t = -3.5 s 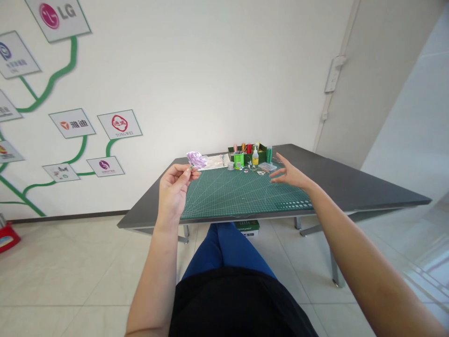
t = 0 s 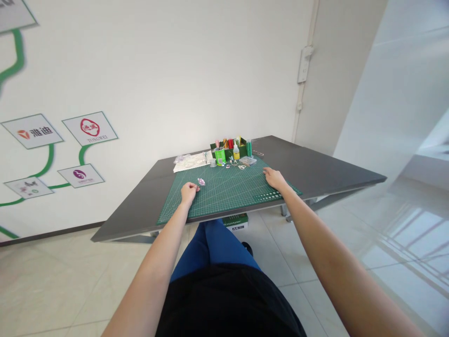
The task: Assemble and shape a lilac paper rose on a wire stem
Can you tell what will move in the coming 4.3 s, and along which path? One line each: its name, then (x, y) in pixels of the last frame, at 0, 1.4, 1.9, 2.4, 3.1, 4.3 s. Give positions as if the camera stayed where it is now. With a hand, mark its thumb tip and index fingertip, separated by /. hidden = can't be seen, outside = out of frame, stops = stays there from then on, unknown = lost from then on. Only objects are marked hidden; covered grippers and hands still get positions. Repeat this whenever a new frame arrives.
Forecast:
lilac paper rose on a wire stem: (201, 183) hidden (213, 164) (209, 148) (191, 178) (199, 191)

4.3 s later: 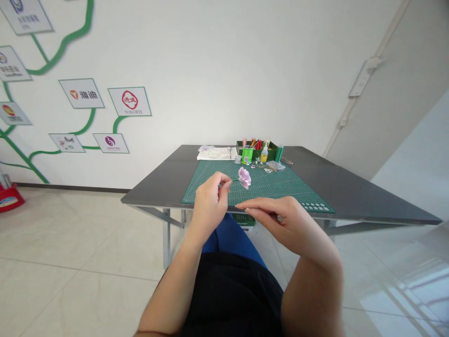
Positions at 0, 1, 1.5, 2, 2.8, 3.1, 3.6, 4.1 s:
lilac paper rose on a wire stem: (244, 178) (259, 188) (245, 168) (229, 146) (224, 136) (237, 143) (238, 148) (259, 147)
left hand: (229, 183)/(233, 188) (241, 186)/(241, 193) (238, 172)/(234, 177) (226, 155)/(222, 157) (219, 143)/(216, 144) (233, 149)/(229, 151) (235, 153)/(233, 155) (247, 145)/(248, 148)
right hand: (247, 210)/(233, 212) (250, 166)/(238, 166) (245, 188)/(234, 188) (253, 177)/(248, 176) (262, 155)/(264, 155) (230, 160)/(227, 157) (232, 150)/(233, 153) (252, 148)/(253, 152)

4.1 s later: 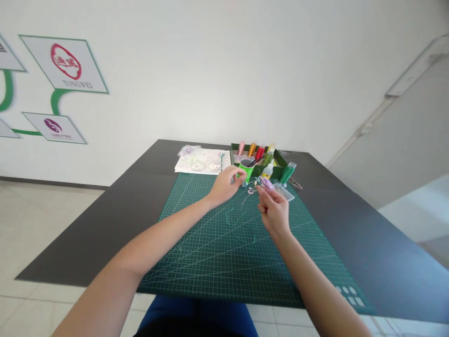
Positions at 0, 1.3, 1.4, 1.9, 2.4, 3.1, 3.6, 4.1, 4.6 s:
lilac paper rose on a wire stem: (267, 184) (278, 190) (275, 203) (294, 330) outside outside outside outside outside
thin black stick: (253, 163) (252, 184) (246, 201) (238, 332) outside outside outside outside outside
left hand: (248, 175)/(248, 179) (259, 184)/(258, 192) (257, 204)/(258, 211) outside outside outside outside outside outside
right hand: (256, 187)/(255, 188) (264, 193)/(264, 196) (263, 205)/(260, 211) outside/(261, 326) outside unknown

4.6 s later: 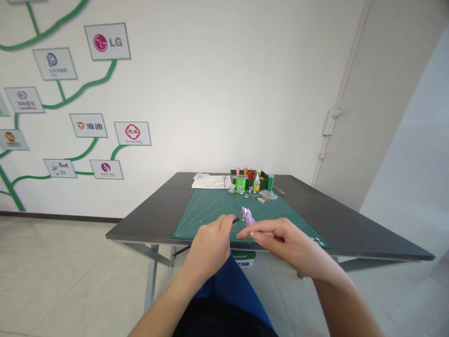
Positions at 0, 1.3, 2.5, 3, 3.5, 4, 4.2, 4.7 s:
lilac paper rose on a wire stem: (248, 217) (250, 215) (246, 229) (249, 237) (248, 231) (246, 223) (246, 221) (239, 215)
thin black stick: (208, 236) (206, 236) (199, 236) (200, 236) (200, 234) (202, 233) (202, 232) (197, 234)
left hand: (225, 230)/(236, 222) (230, 224)/(237, 220) (223, 232)/(229, 231) (226, 234)/(232, 233) (229, 230)/(231, 230) (226, 226)/(232, 224) (227, 225)/(233, 224) (221, 221)/(227, 219)
right hand: (246, 232)/(236, 242) (252, 231)/(238, 234) (259, 253)/(236, 254) (248, 210)/(231, 209) (238, 227)/(227, 223) (248, 245)/(233, 247) (249, 250)/(233, 245) (246, 253)/(232, 259)

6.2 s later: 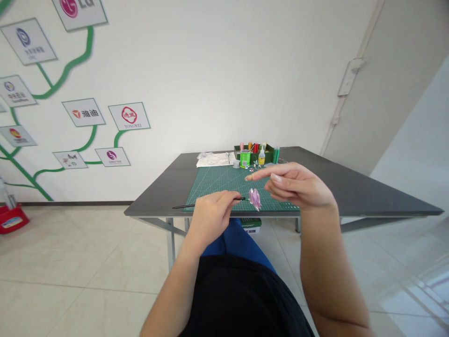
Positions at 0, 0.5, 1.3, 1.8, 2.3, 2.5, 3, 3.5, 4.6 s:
lilac paper rose on a wire stem: (255, 198) (256, 201) (255, 168) (259, 164) (252, 150) (247, 149) (239, 161) (245, 178) (245, 181)
thin black stick: (209, 203) (210, 202) (208, 174) (207, 171) (201, 168) (201, 170) (199, 185) (206, 200) (203, 201)
left hand: (236, 198)/(241, 199) (238, 199)/(241, 202) (232, 170)/(244, 166) (234, 165)/(247, 164) (230, 156)/(240, 155) (227, 157)/(236, 155) (221, 170)/(230, 167) (226, 186)/(236, 183) (227, 189)/(232, 189)
right hand: (268, 178)/(244, 180) (246, 176)/(232, 175) (249, 188)/(231, 188) (256, 195)/(235, 188) (272, 202)/(254, 185) (273, 206)/(260, 199) (278, 201)/(270, 195) (271, 199)/(267, 194) (253, 218)/(238, 220)

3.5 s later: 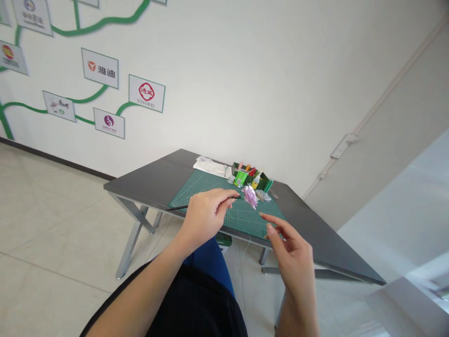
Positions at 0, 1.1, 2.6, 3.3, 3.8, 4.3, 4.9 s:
lilac paper rose on a wire stem: (250, 197) (247, 199) (249, 202) (251, 203) (257, 213) (258, 214) (249, 202)
left hand: (229, 198)/(240, 198) (228, 200)/(232, 202) (229, 201)/(234, 203) (233, 201)/(236, 204) (240, 208)/(240, 212) (239, 209)/(241, 213) (230, 200)/(239, 203)
right hand: (267, 225)/(262, 218) (249, 237)/(234, 234) (236, 223)/(225, 226) (263, 257)/(243, 256) (270, 190)/(250, 187) (250, 188)/(236, 185) (244, 215)/(231, 212)

